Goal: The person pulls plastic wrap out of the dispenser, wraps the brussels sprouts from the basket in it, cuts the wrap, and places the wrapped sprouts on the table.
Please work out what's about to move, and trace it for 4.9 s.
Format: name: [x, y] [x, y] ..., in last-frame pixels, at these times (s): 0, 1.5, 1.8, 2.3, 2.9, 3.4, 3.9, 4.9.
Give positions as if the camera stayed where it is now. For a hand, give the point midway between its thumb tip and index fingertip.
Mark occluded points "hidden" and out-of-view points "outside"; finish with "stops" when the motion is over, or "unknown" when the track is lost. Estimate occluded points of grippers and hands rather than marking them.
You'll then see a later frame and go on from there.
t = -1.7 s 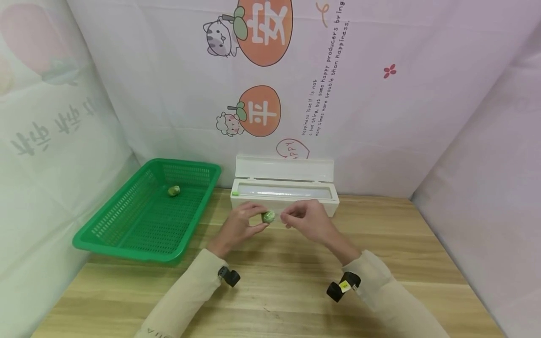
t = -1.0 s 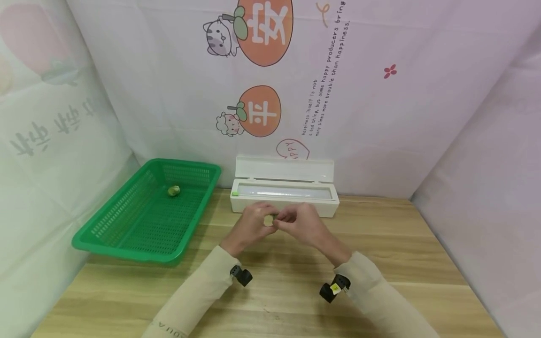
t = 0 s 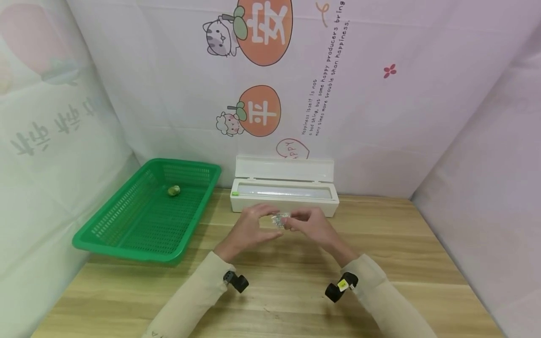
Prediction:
plastic-wrapped brussels sprout: [278, 221] [293, 216] [302, 217] [336, 219] [363, 224] [367, 235] stops
left hand: [286, 221] [292, 217] [300, 217] [334, 219] [361, 226] [366, 235] [365, 236] [299, 210]
right hand: [288, 220] [297, 217] [306, 218] [340, 220] [367, 226] [373, 237] [372, 239] [354, 208]

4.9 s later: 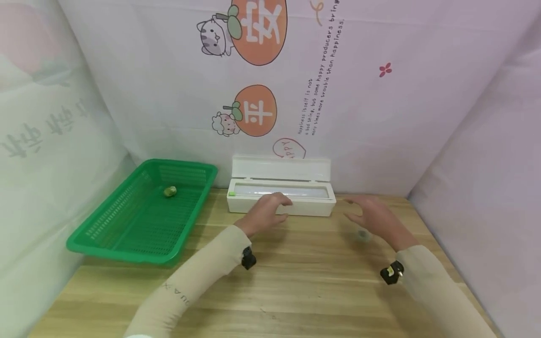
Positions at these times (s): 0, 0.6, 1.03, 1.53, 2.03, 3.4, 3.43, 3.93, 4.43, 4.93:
left hand: [296, 210] [249, 193] [243, 192] [246, 195] [246, 196] [250, 194] [251, 194] [250, 190] [250, 183] [252, 189]
right hand: [351, 207] [334, 195] [333, 193] [329, 194] unknown

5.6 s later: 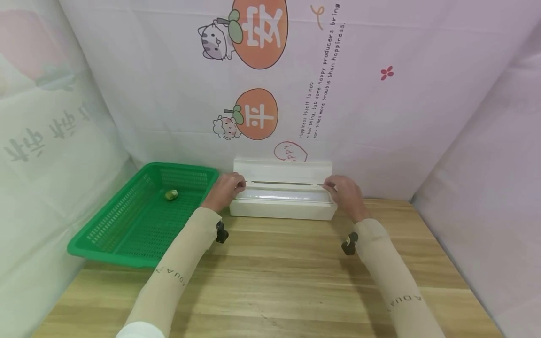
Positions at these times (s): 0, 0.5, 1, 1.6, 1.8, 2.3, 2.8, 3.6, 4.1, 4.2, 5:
clear plastic wrap sheet: [283, 191] [284, 190] [285, 189] [287, 187] [288, 188] [289, 189] [291, 196] [293, 212] [292, 222] [291, 225] [285, 240]
left hand: [250, 189] [250, 189] [248, 184] [246, 180] [246, 180] [247, 183] [252, 205] [248, 239] [252, 257] [247, 260] [240, 273]
right hand: [330, 187] [333, 185] [337, 182] [342, 180] [344, 179] [349, 174] [353, 183] [361, 202] [365, 218] [364, 225] [350, 267]

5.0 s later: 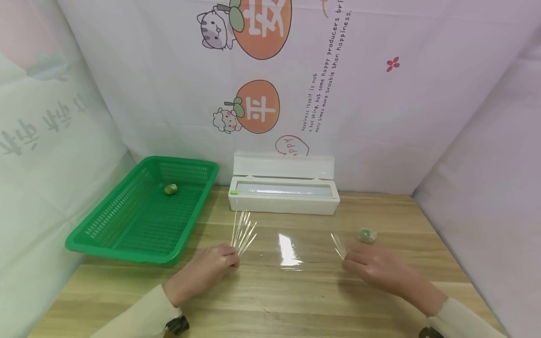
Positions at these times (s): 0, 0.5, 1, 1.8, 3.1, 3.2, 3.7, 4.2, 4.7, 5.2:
left hand: [242, 268] [245, 270] [247, 266] [241, 266] [234, 244] [229, 233] [189, 179] [173, 175] [179, 181] [177, 188]
right hand: [354, 262] [346, 267] [340, 273] [338, 271] stops

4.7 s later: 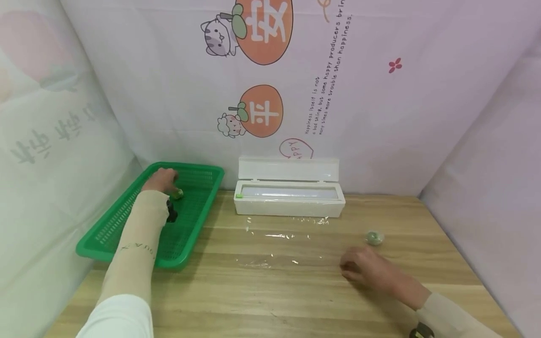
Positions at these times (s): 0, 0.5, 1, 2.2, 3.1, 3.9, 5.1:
green brussels sprout: [178, 194] [179, 194] [180, 194] [225, 200] [287, 240] [290, 247] [289, 247]
left hand: [185, 186] [183, 193] [186, 194] [231, 205] [294, 244] [296, 248] [277, 244]

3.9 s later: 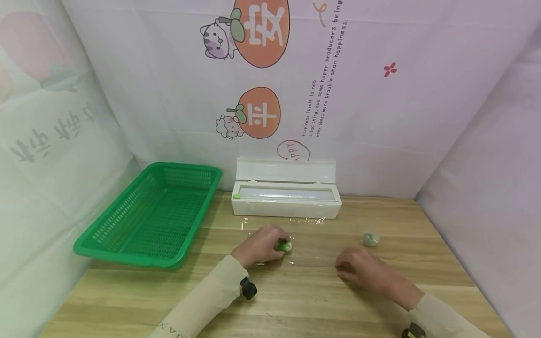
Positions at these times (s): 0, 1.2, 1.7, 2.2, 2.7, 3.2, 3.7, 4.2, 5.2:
clear plastic wrap sheet: [296, 240] [296, 240] [296, 240] [296, 240] [288, 240] [288, 240] [287, 237] stops
left hand: [292, 249] [274, 244] [254, 261] [249, 267] [249, 267] [249, 265] [248, 259] [247, 247] [254, 230]
right hand: [343, 272] [343, 272] [346, 269] [342, 274] [343, 274] [342, 269] [343, 263] [344, 250] [338, 241]

